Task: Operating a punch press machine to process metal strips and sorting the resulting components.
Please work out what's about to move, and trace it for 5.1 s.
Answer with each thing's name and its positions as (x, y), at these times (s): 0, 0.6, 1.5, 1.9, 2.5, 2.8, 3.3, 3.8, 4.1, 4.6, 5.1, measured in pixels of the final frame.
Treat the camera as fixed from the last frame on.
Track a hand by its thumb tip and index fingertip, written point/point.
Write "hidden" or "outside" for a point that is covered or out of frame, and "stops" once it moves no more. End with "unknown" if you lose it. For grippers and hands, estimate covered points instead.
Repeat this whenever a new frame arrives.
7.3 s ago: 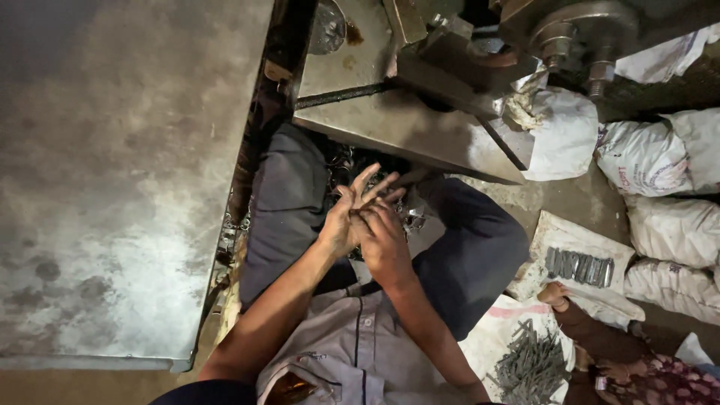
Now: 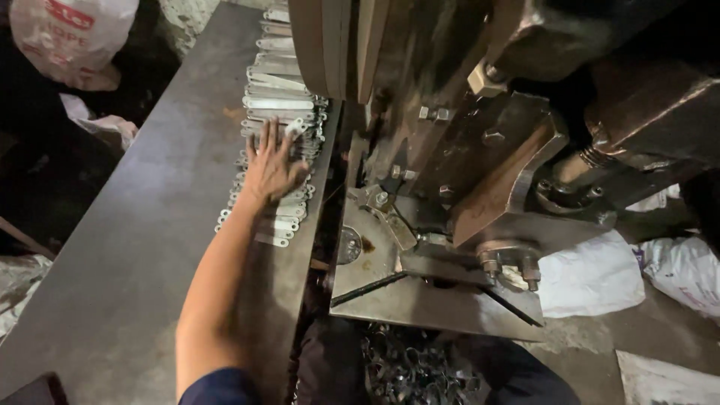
batch of flat metal strips: (268, 202) (280, 193) (275, 195) (274, 197) (278, 201) (277, 218) (278, 288) (259, 302) (264, 308) (267, 297) (267, 297)
left hand: (308, 163)/(292, 128) (308, 168)/(301, 140) (307, 184)/(293, 142) (309, 185)/(296, 146) (309, 187)/(299, 156) (308, 212)/(299, 178) (309, 278)/(304, 238) (319, 260)/(309, 225) (309, 279)/(308, 242) (236, 251)/(240, 241) (327, 284)/(339, 274)

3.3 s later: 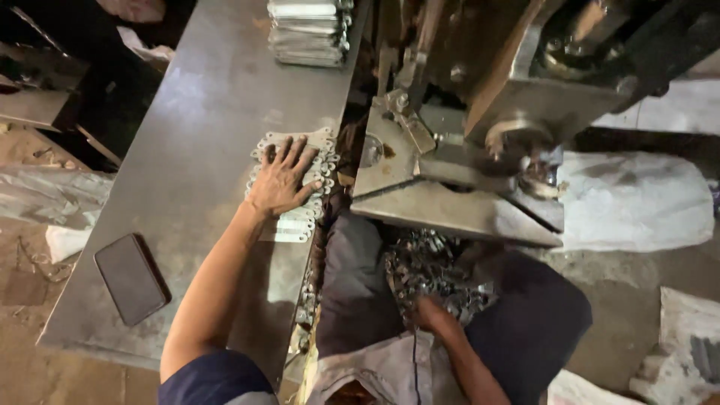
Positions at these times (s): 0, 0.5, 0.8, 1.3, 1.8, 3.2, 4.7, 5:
batch of flat metal strips: (289, 188) (276, 203) (278, 205) (277, 196) stops
metal strip with end holes: hidden hidden hidden hidden hidden hidden (300, 156) (270, 153)
left hand: (319, 181)/(313, 145) (331, 167)/(321, 136) (321, 184)/(318, 150) (255, 161)/(258, 152) (329, 178)/(338, 167) (431, 153)/(434, 139) (267, 160)/(266, 156) (224, 156)/(229, 158)
right hand: (410, 317)/(410, 313) (403, 318)/(404, 307) (400, 314)/(397, 301) (400, 312)/(400, 300) (428, 259)/(423, 239) (513, 167)/(521, 162) (457, 261)/(457, 251) (455, 257)/(456, 249)

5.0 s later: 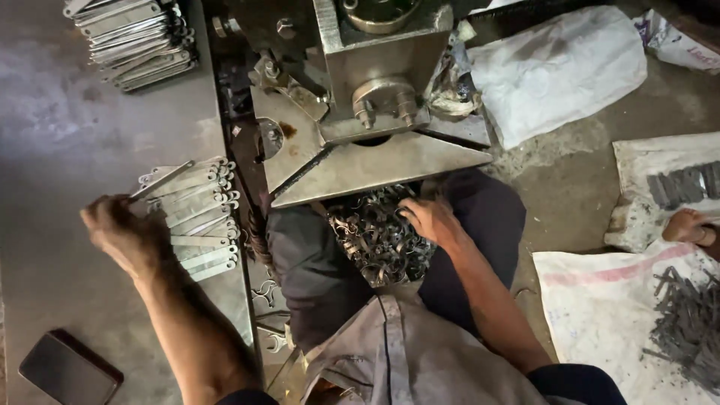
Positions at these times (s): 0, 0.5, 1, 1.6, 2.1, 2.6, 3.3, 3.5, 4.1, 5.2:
metal strip with end holes: (161, 181) (250, 184) (366, 107) hidden hidden hidden (365, 219) hidden hidden hidden
metal strip with end holes: hidden hidden hidden hidden hidden (170, 186) hidden hidden hidden (352, 161)
metal strip with end holes: hidden hidden hidden hidden hidden hidden hidden hidden (165, 183) (353, 116)
left hand: (116, 200)/(124, 200) (238, 168)/(240, 161) (322, 108)/(322, 99) (308, 134)/(309, 109) (142, 205)/(139, 199) (168, 178)/(169, 158) (335, 120)/(328, 111) (334, 111)/(328, 107) (145, 203)/(146, 192) (319, 109)/(319, 105)
right hand: (403, 213)/(402, 204) (379, 181)/(383, 157) (406, 118)/(396, 114) (427, 96)/(435, 86) (435, 174)/(438, 171) (407, 175)/(406, 166) (417, 100)/(422, 89) (420, 104)/(428, 83) (427, 181)/(428, 174) (395, 130)/(389, 129)

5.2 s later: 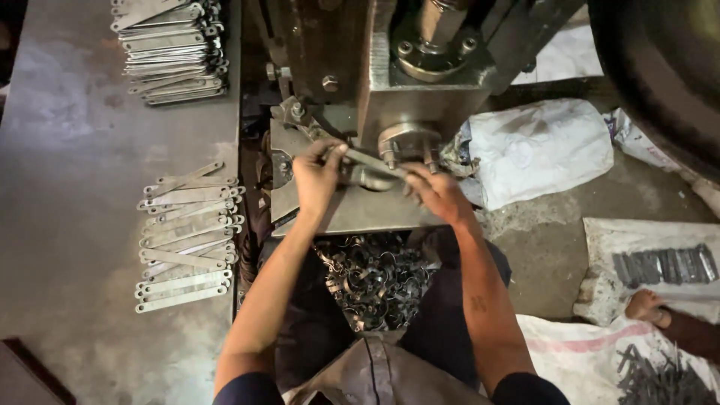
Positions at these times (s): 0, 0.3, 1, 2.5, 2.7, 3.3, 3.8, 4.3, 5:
metal strip with end holes: hidden hidden hidden hidden hidden (188, 180) (355, 185) hidden hidden
left hand: (346, 151)/(347, 147) (356, 160)/(354, 146) (155, 203)/(157, 196) (325, 177)/(331, 160) (202, 197)/(200, 177) (156, 194)/(157, 188) (330, 165)/(329, 159) (360, 156)/(355, 147) (156, 210)/(157, 203)
right hand: (409, 180)/(402, 178) (435, 153)/(438, 152) (433, 213)/(435, 208) (450, 164)/(458, 158) (440, 208)/(440, 203) (433, 206)/(436, 201) (392, 177)/(402, 174) (433, 148)/(433, 141) (426, 204)/(428, 199)

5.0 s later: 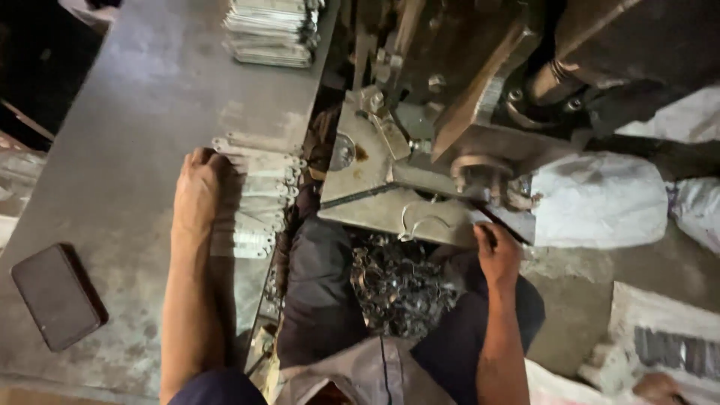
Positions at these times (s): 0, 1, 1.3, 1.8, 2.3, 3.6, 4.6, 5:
metal strip with end holes: (250, 154) (450, 157) hidden hidden hidden hidden hidden hidden
left hand: (214, 160)/(216, 152) (422, 147)/(426, 139) (422, 153)/(419, 144) (265, 149)/(272, 127) (238, 139)/(234, 123) (425, 150)/(419, 143) (238, 131)/(246, 126) (244, 135)/(248, 127)
right hand: (479, 223)/(481, 219) (487, 184)/(482, 177) (494, 172)/(507, 164) (500, 214)/(502, 207) (491, 221)/(494, 216) (495, 165)/(510, 158) (488, 225)/(488, 220) (485, 226)/(486, 222)

